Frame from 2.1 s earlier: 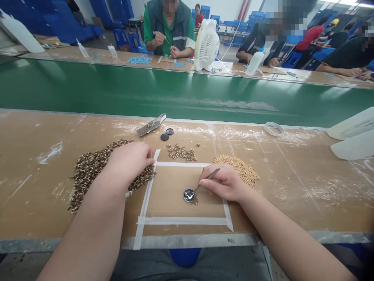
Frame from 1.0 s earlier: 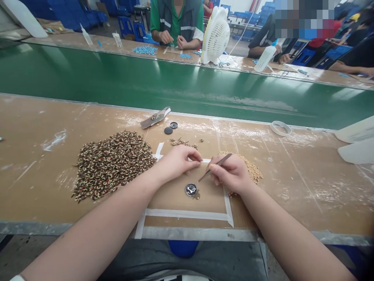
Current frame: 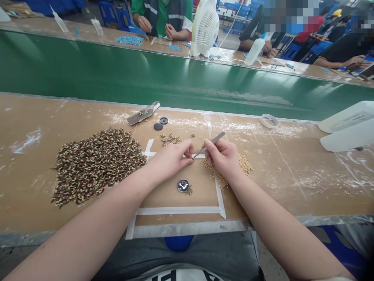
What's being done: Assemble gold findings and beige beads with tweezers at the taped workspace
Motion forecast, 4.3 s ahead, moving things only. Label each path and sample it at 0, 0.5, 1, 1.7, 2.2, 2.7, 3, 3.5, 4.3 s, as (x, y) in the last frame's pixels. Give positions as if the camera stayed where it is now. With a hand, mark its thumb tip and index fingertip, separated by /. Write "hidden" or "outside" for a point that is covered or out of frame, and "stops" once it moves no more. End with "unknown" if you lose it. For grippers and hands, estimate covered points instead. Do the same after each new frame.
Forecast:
small gold finding: (193, 159) (193, 160) (192, 157) (194, 152) (193, 149) (191, 147) stops
left hand: (191, 161)/(190, 156) (191, 160)/(188, 157) (190, 159)/(191, 155) (195, 155)/(193, 153) (195, 152)/(192, 149) (195, 151)/(192, 146) (195, 152)/(193, 149) (195, 151)/(192, 149) (195, 151)/(192, 146)
right hand: (205, 141)/(208, 156) (203, 144)/(208, 158) (207, 142)/(207, 152) stops

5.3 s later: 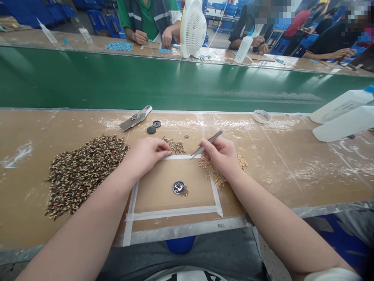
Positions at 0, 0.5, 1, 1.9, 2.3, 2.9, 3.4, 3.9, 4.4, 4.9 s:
metal tweezers: (207, 144) (199, 151) (217, 133) (215, 134) (213, 138) (212, 141) (213, 140) (214, 142) (209, 149) (187, 171)
small gold finding: hidden hidden hidden hidden (184, 151) (193, 159) (191, 159) (192, 160) (190, 153) (188, 150)
left hand: (171, 152)/(170, 154) (132, 141)/(130, 142) (134, 145)/(127, 148) (134, 142)/(133, 142) (184, 150)/(180, 150) (193, 159)/(195, 160) (192, 157)/(193, 162) (192, 158)/(194, 162) (190, 154)/(190, 150) (189, 150)/(189, 150)
right hand: (202, 140)/(202, 150) (193, 151)/(195, 157) (210, 135)/(210, 142) (207, 136)/(207, 145) (210, 135)/(205, 142) (206, 142)/(203, 148) (208, 140)/(204, 146) (207, 143)/(204, 149) (201, 152)/(199, 160) (180, 180)/(186, 184)

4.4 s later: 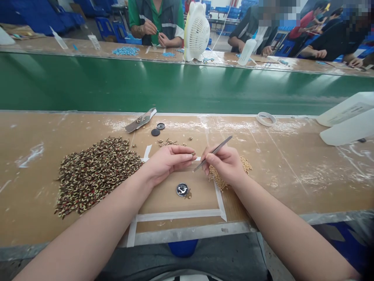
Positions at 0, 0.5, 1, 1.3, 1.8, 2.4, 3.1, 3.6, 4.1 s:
metal tweezers: (213, 152) (191, 174) (193, 171) (217, 144) (216, 143) (213, 146) (214, 147) (210, 148) (211, 147)
small gold finding: (194, 155) (192, 152) (192, 150) (196, 159) (194, 158) (192, 162) stops
left hand: (194, 157)/(194, 153) (193, 153)/(193, 153) (192, 151)/(193, 153) (198, 161)/(198, 157) (195, 162)/(195, 159) (190, 165)/(188, 170) (188, 168)/(182, 175) (188, 170)/(185, 177) (188, 169)/(180, 174)
right hand: (205, 155)/(204, 163) (184, 182)/(190, 186) (186, 181)/(191, 185) (211, 142)/(210, 152) (211, 139)/(210, 149) (205, 146)/(205, 153) (207, 147)/(206, 156) (205, 147)/(204, 156) (206, 145)/(205, 153)

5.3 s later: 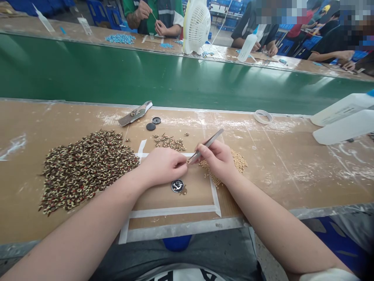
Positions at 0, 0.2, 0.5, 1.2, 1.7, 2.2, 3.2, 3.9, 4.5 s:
metal tweezers: (206, 145) (203, 147) (206, 144) (199, 149) (201, 148) (219, 140) (224, 192) (222, 185) (220, 189)
left hand: (184, 165)/(176, 171) (183, 166)/(176, 172) (184, 165)/(174, 171) (183, 166)/(174, 171) (184, 165)/(175, 171) (183, 157)/(179, 165) (182, 161)/(170, 163) (183, 160)/(171, 162) (184, 162)/(173, 165)
right hand: (198, 147)/(197, 152) (196, 151)/(195, 155) (199, 146)/(198, 152) (191, 153)/(192, 159) (192, 150)/(195, 158) (209, 141)/(207, 142) (216, 192)/(213, 195) (216, 185)/(214, 188) (212, 189)/(211, 191)

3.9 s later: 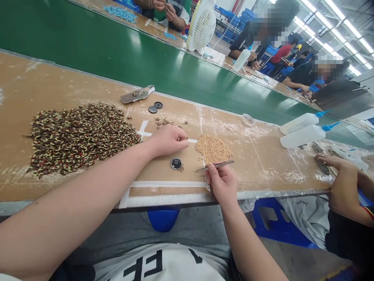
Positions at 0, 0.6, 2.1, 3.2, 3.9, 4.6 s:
metal tweezers: (215, 165) (213, 168) (215, 167) (217, 163) (226, 131) (203, 125)
left hand: (183, 143)/(174, 142) (183, 144)/(175, 145) (184, 145)/(175, 147) (185, 142)/(176, 143) (190, 142)/(187, 136) (191, 145)/(186, 138)
right hand: (210, 164)/(207, 169) (208, 167)/(205, 171) (208, 166)/(205, 169) (210, 162)/(208, 165) (219, 128)/(214, 140) (199, 121)/(199, 134)

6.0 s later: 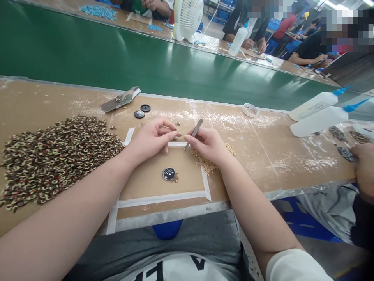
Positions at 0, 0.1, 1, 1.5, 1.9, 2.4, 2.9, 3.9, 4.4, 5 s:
metal tweezers: (193, 134) (193, 136) (207, 135) (207, 129) (208, 126) (200, 126) (201, 126) (181, 152) (177, 154) (197, 135)
left hand: (179, 135)/(174, 133) (180, 136)/(177, 134) (185, 136)/(182, 144) (182, 131)/(180, 144) (181, 131)/(174, 144) (181, 133)/(174, 146) (183, 134)/(176, 147) (180, 132)/(174, 139) (182, 140)/(187, 137) (178, 141)/(182, 143)
right hand: (185, 137)/(188, 143) (185, 139)/(188, 144) (192, 138)/(190, 140) (198, 130)/(195, 133) (201, 127)/(196, 130) (200, 120)/(192, 129) (198, 120)/(191, 130) (172, 158)/(177, 165) (168, 161)/(177, 168) (190, 133)/(189, 144)

